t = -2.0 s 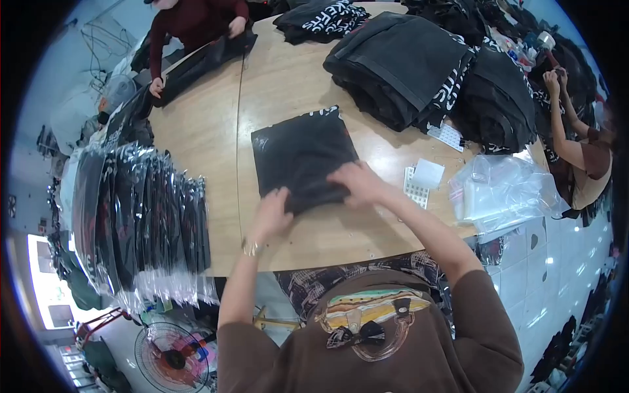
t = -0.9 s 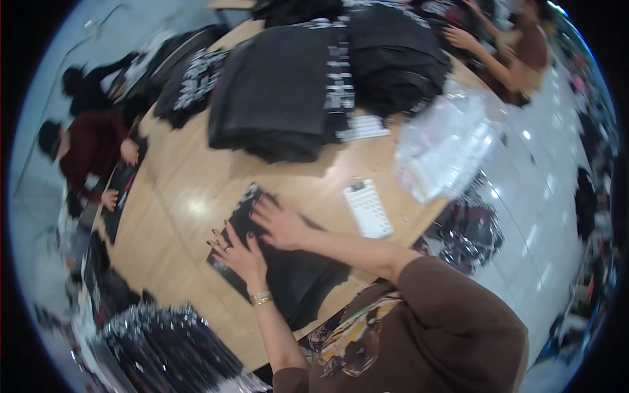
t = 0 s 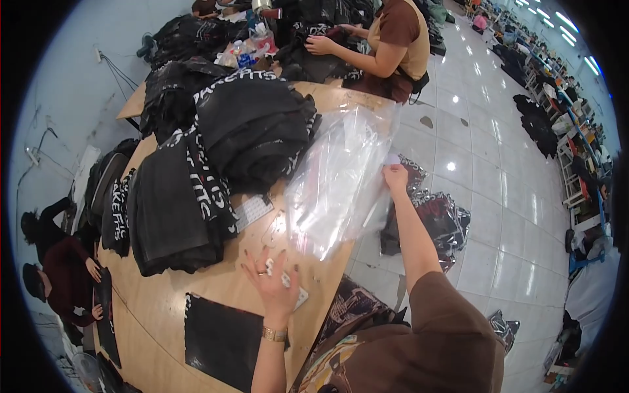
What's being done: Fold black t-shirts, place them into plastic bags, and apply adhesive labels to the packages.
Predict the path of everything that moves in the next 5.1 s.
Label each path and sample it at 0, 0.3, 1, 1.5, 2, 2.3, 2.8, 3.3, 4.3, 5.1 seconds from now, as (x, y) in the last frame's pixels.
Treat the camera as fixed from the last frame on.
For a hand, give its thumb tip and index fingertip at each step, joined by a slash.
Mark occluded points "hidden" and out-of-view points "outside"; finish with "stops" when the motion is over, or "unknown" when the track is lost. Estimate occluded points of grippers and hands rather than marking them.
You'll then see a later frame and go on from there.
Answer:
clear plastic bag: (344, 177) (341, 171) (331, 155) (321, 158) (158, 246) (114, 368) (186, 333) (199, 343) (175, 322) (165, 323)
left hand: (291, 270)/(281, 254) (374, 242)/(378, 226) (315, 169)/(323, 177) (256, 120)/(275, 120) (123, 331)/(127, 319) outside (217, 322)/(197, 325) (229, 352)/(212, 363) (201, 338)/(185, 344) (179, 333)/(177, 332)
right hand: (386, 167)/(389, 167) (379, 149)/(382, 151) (344, 155)/(338, 155) (370, 142)/(361, 143) (310, 161)/(313, 141) (211, 338)/(210, 341) outside (261, 382)/(248, 377) (197, 294)/(198, 289) (195, 302)/(195, 299)

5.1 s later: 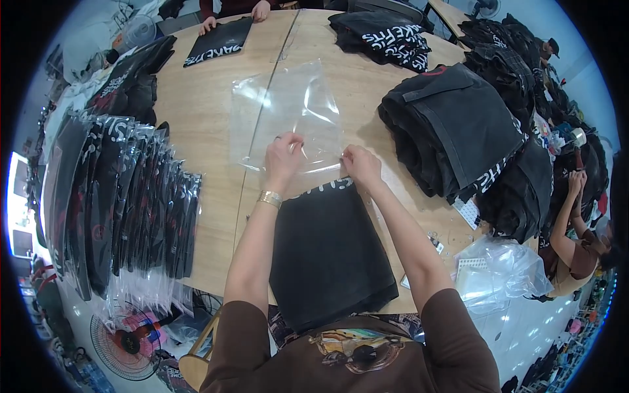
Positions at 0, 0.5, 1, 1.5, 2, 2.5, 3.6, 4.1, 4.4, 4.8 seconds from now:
folded black printed t-shirt: (329, 253) (329, 253) (329, 253) (329, 253) (317, 255) (317, 251) (320, 249) stops
clear plastic bag: (287, 118) (315, 122) (312, 125) (307, 137) (300, 140) (294, 142) (294, 138) (293, 140) (298, 138) (298, 140)
left hand: (301, 148)/(300, 145) (305, 169)/(311, 165) (265, 166)/(258, 151) (253, 184)/(256, 172) (254, 191)/(254, 178) (252, 204)/(249, 188) (263, 205)/(225, 189) (260, 202)/(246, 195) (260, 205)/(258, 202) (251, 208)/(252, 211)
right hand: (346, 159)/(348, 158) (359, 177)/(362, 176) (358, 183)/(361, 181) (367, 195)/(369, 194) (271, 214)/(272, 209) (291, 197)/(295, 179) (279, 194)/(276, 189) (285, 198)/(280, 189) (361, 172)/(375, 155) (361, 182)/(366, 185)

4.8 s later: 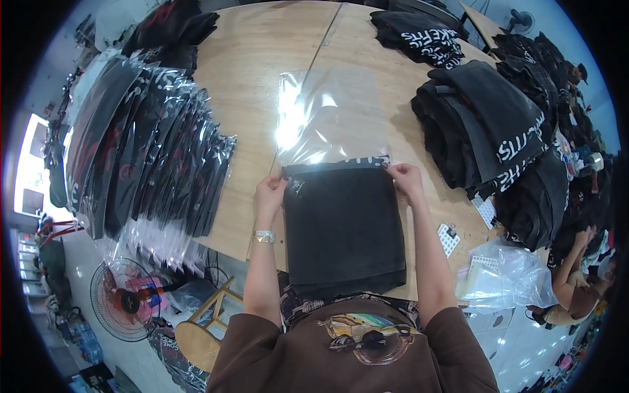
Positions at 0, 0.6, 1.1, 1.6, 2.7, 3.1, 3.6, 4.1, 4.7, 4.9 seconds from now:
folded black printed t-shirt: (344, 228) (344, 228) (344, 205) (339, 193) (339, 131) (344, 156) stops
clear plastic bag: (334, 120) (335, 144) (340, 139) (337, 155) (338, 138) (342, 158) (349, 164) (346, 161) stops
left hand: (280, 177)/(280, 181) (280, 209)/(282, 211) (281, 204)/(282, 205) (279, 222)/(279, 225) (286, 203)/(286, 204) (280, 219)/(277, 216) (299, 230)/(301, 242) stops
right hand: (388, 168)/(393, 172) (402, 201)/(404, 202) (403, 198)/(406, 199) (404, 209)/(407, 212) (405, 187)/(408, 188) (410, 204)/(411, 196) (306, 241)/(305, 236) stops

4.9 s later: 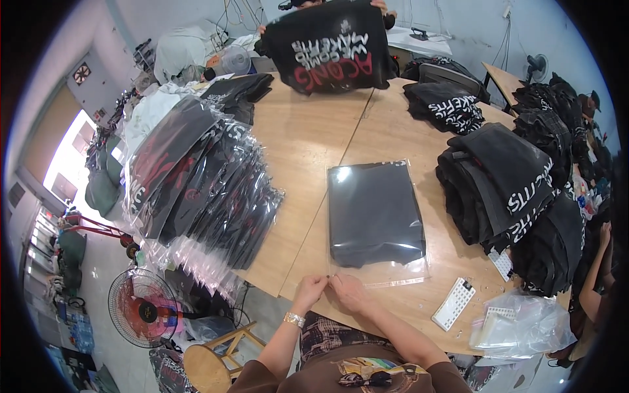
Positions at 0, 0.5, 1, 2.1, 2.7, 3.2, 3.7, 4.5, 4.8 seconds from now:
left hand: (325, 278)/(327, 289) (324, 277)/(328, 285) (315, 279)/(315, 286) (312, 279)/(315, 275) (315, 266)/(315, 269) (318, 259)/(320, 264) (320, 260)/(320, 266) (323, 260)/(324, 266) (325, 260)/(326, 267)
right hand: (335, 289)/(334, 284) (412, 272)/(409, 270) unknown

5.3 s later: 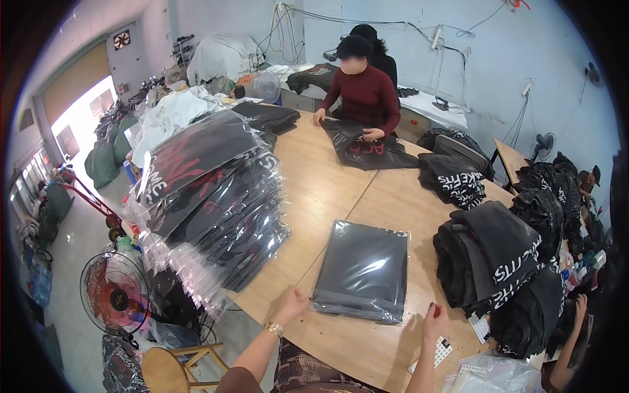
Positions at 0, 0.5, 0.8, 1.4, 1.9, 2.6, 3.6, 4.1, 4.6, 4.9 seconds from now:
folded black printed t-shirt: (363, 271) (364, 269) (369, 270) (382, 229) (353, 282) stops
clear plastic bag: (363, 271) (364, 269) (369, 270) (382, 229) (353, 282) stops
clipped pad of sticker sheets: (433, 355) (433, 355) (433, 355) (433, 355) (433, 355) (422, 352) (421, 345) (421, 345) (419, 346) (416, 347)
left hand: (310, 301)/(305, 300) (333, 297)/(329, 275) (308, 284)/(298, 272) (302, 285)/(292, 274) (339, 288)/(330, 270) (283, 232)/(272, 219) (397, 347)/(396, 340) (411, 339)/(403, 345) (407, 347)/(406, 351) (410, 347)/(409, 352)
right hand: (430, 308)/(432, 308) (393, 298)/(403, 284) (410, 280)/(416, 280) (375, 253)/(375, 248) (379, 370)/(385, 363) (405, 377)/(409, 368) (403, 370)/(414, 361) (418, 363)/(421, 358) (415, 350)/(415, 347) (417, 348)/(416, 346)

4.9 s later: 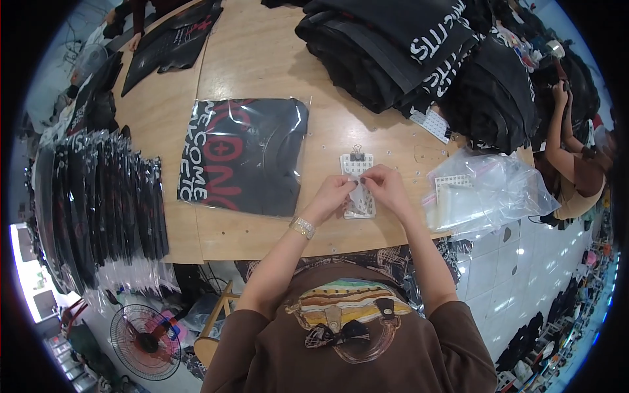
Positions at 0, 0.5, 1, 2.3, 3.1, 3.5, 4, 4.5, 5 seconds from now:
folded black printed t-shirt: (244, 155) (244, 155) (244, 155) outside hidden hidden hidden hidden hidden
clear plastic bag: (244, 155) (244, 155) (244, 155) outside hidden hidden hidden hidden hidden
folded black printed t-shirt: (393, 34) (393, 34) (393, 34) (393, 34) (393, 34) (393, 34) (399, 13) (401, 27) (406, 41)
left hand: (356, 184)/(359, 189) (358, 186)/(361, 192) (240, 208)/(246, 209) outside (70, 244)/(55, 258) (316, 56)/(304, 47) (344, 14)/(343, 22) (354, 57)/(352, 66) outside
right hand: (366, 180)/(364, 177) (368, 168)/(365, 166) (279, 198)/(277, 193) (254, 181)/(236, 180) (513, 186)/(516, 181) (470, 116)/(466, 109) (430, 56)/(429, 63) (372, 52)/(360, 59) (387, 91)/(381, 87)

